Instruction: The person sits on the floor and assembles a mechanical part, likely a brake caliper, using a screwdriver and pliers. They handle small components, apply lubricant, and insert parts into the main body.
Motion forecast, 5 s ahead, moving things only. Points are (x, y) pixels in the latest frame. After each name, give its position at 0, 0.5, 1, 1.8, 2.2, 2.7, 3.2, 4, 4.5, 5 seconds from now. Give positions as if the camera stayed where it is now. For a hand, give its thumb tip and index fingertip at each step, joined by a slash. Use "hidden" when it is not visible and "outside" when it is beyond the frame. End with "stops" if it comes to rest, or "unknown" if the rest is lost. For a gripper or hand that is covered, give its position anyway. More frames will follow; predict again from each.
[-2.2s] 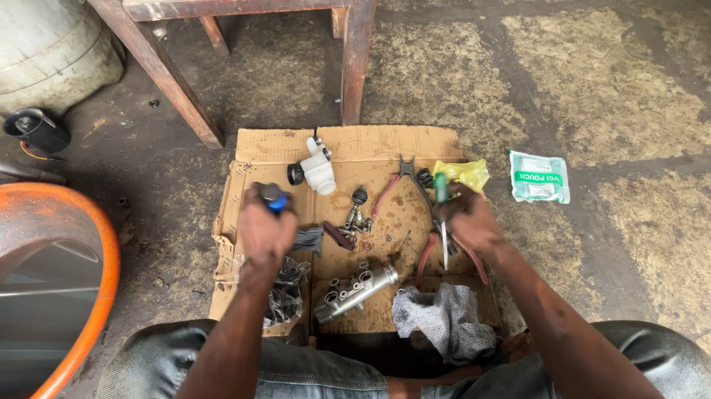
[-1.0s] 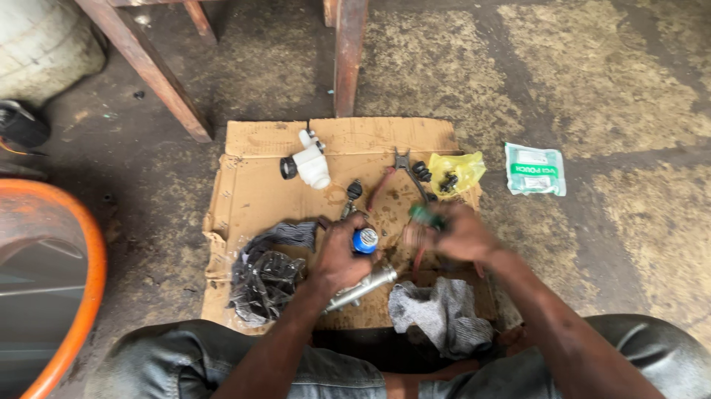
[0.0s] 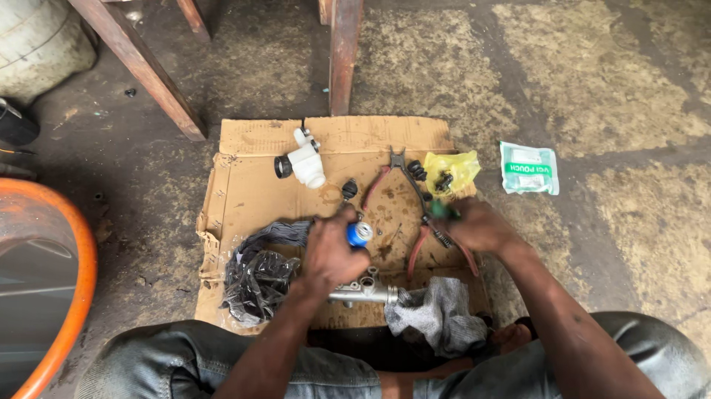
blue plastic bottle: (354, 235) (346, 231) (346, 234) (306, 241) (296, 231) (294, 217) stops
green-handled screwdriver: (447, 213) (495, 281) (490, 285) (402, 233) (393, 233) (394, 228) (394, 225) stops
left hand: (349, 254)/(356, 225) (347, 242)/(350, 222) (348, 244)/(353, 225) (351, 270)/(345, 249) (353, 265)/(348, 243) (362, 265)/(351, 237) (370, 264)/(357, 235) (360, 261)/(352, 236) (364, 262)/(354, 233) (364, 257)/(360, 231)
right hand: (435, 219)/(444, 223) (488, 295)/(478, 283) (483, 299)/(481, 300) (378, 270)/(373, 236) (369, 271)/(367, 245) (367, 264)/(368, 240) (367, 259)/(369, 241) (366, 258)/(369, 236) stops

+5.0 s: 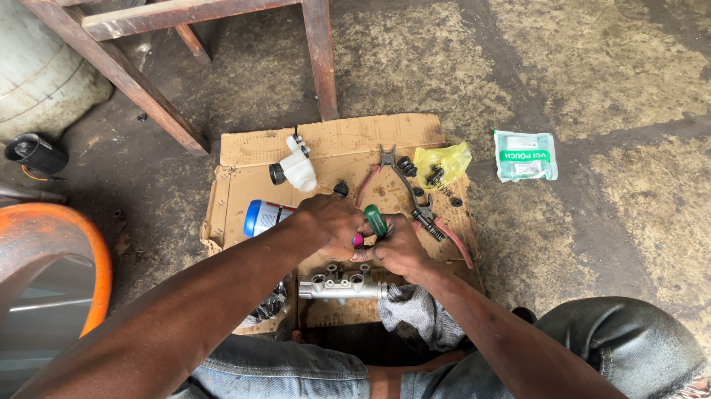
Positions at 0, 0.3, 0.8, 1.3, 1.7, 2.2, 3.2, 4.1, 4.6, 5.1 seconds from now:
blue plastic bottle: (280, 222) (280, 223) (281, 226) (301, 227) (246, 186) (248, 190) (251, 196) stops
green-handled screwdriver: (378, 224) (378, 224) (380, 223) (393, 212) (391, 215) (407, 223) (437, 278) stops
small bottle cap: (358, 239) (358, 239) (359, 237) (367, 220) (374, 218) (379, 223) stops
left hand: (348, 259)/(347, 234) (347, 260)/(341, 236) (341, 254)/(337, 225) (314, 222)/(329, 186) (246, 183)/(245, 164) (253, 190)/(245, 176) (362, 271)/(353, 252) (336, 231)/(335, 221) (335, 231)/(335, 225) (335, 239)/(335, 231)
right hand: (353, 259)/(359, 237) (353, 259)/(359, 236) (354, 256)/(356, 230) (364, 239)/(366, 214) (370, 233)/(378, 207) (381, 235)/(393, 212) (416, 229)/(428, 219) (438, 177)/(454, 170) (440, 169)/(462, 182) (430, 176)/(454, 174)

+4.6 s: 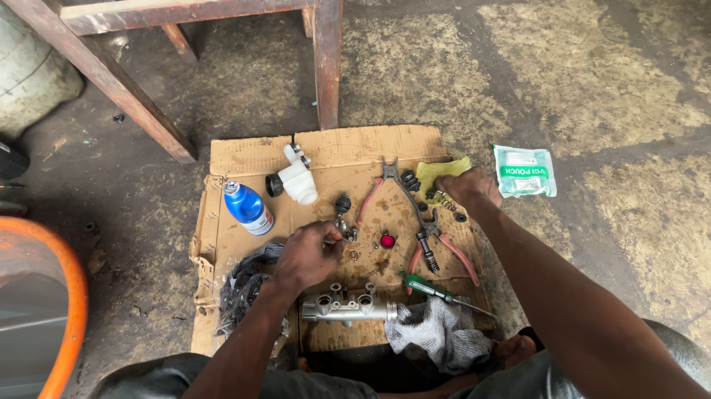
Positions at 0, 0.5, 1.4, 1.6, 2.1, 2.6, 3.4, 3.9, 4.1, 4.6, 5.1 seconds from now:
metal piston with black seals: hidden hidden (452, 195) (452, 187) (390, 248) (348, 221) (379, 233) (383, 243) stops
small metal retainer washer: hidden hidden hidden hidden hidden hidden (410, 234) (394, 243) (394, 245) (391, 247) hidden
left hand: (340, 247)/(338, 240) (340, 256)/(338, 246) (342, 258)/(342, 249) (353, 250)/(350, 243) (389, 256)/(396, 251) (348, 226)/(353, 223) (376, 245)/(378, 241) (382, 251)/(382, 247) (383, 252)/(385, 247) (381, 256)/(384, 251) (376, 251)/(382, 251)
right hand: (440, 182)/(461, 195) (431, 188)/(454, 186) (452, 187)/(449, 194) (454, 183)/(450, 181) (408, 221)/(396, 220) (453, 199)/(457, 197) (415, 243)/(412, 233) (402, 253)/(396, 236) (397, 254)/(394, 240) (401, 256)/(394, 246) (410, 235)/(403, 218)

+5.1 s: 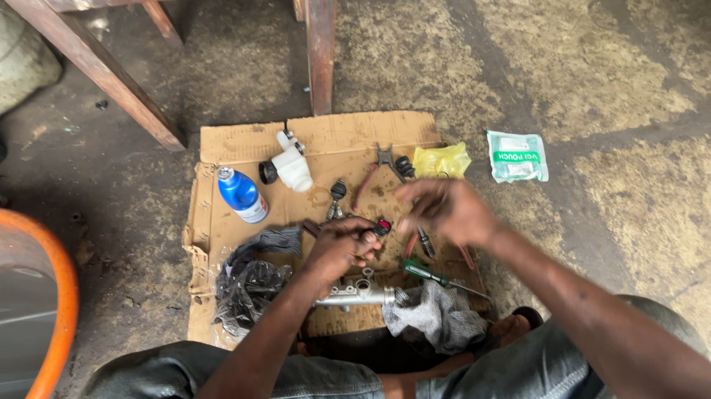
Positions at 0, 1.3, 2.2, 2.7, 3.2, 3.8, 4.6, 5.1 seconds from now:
metal coil spring: hidden (410, 213) (394, 222) (382, 235) hidden hidden hidden hidden
left hand: (372, 236)/(378, 236) (362, 225)/(366, 230) (363, 226)/(370, 238) (360, 236)/(370, 233) (361, 256)/(368, 256) (359, 230)/(360, 240) (360, 237)/(367, 248) (353, 224)/(361, 230)
right hand: (406, 220)/(399, 203) (413, 207)/(408, 203) (412, 231)/(387, 216) (404, 253)/(394, 225) (398, 241)/(392, 248) (393, 261)/(385, 230) (391, 227)/(386, 250) (392, 248)/(381, 232)

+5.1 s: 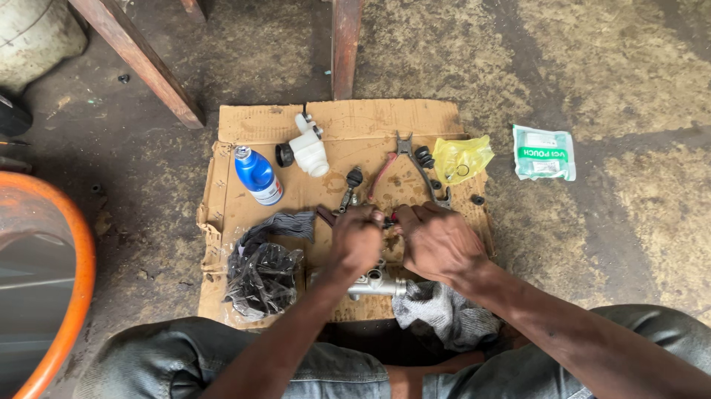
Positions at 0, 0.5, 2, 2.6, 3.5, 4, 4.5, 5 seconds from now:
metal piston with black seals: (384, 223) (399, 247) (381, 213) (388, 219) (396, 221) (381, 218) (383, 223) (387, 227)
metal coil spring: hidden hidden (358, 215) (366, 216) (373, 216) (358, 213) (359, 217) (364, 219)
left hand: (370, 218)/(379, 225) (384, 250)/(389, 241) (354, 203)/(351, 221) (361, 207)/(362, 227) (367, 215)/(373, 211) (351, 214)/(361, 209) (355, 218)/(363, 212) (358, 219)/(367, 213)
right hand: (411, 246)/(400, 228) (410, 243)/(416, 264) (435, 253)/(398, 225) (407, 241)/(394, 219) (404, 238)/(391, 216) (435, 252)/(405, 221) (426, 242)/(398, 220) (406, 249)/(386, 220)

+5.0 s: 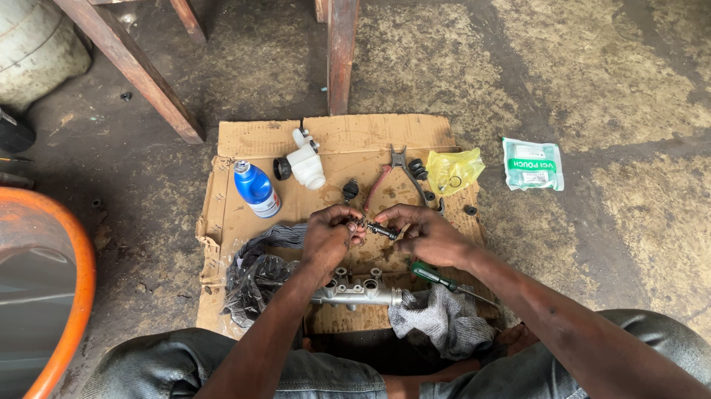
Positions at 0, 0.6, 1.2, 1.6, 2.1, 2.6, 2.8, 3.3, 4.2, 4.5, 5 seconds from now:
metal piston with black seals: (381, 231) (373, 219) (370, 219) (375, 222) (377, 222) (375, 212) (365, 210) (363, 205) (370, 212) (371, 213) (362, 207)
metal coil spring: (359, 224) (351, 216) (350, 217) (353, 217) (354, 215) (354, 213) (348, 209) (344, 207) (350, 212) (351, 211) (344, 207)
left hand: (353, 224)/(362, 218) (341, 219)/(349, 212) (341, 219)/(350, 215) (341, 221)/(352, 214) (348, 219)/(354, 208) (347, 208)/(354, 211) (339, 204)/(345, 208) (333, 200)/(340, 207) (341, 201)/(350, 211) (343, 201)/(351, 211) (335, 202)/(342, 207)
right hand: (400, 252)/(379, 224) (432, 258)/(398, 225) (395, 247)/(385, 225) (391, 245)/(385, 220) (397, 248)/(390, 225) (416, 234)/(384, 200) (417, 252)/(381, 203) (427, 252)/(393, 220) (408, 243)/(381, 208) (410, 242)/(383, 208) (414, 255)/(380, 202)

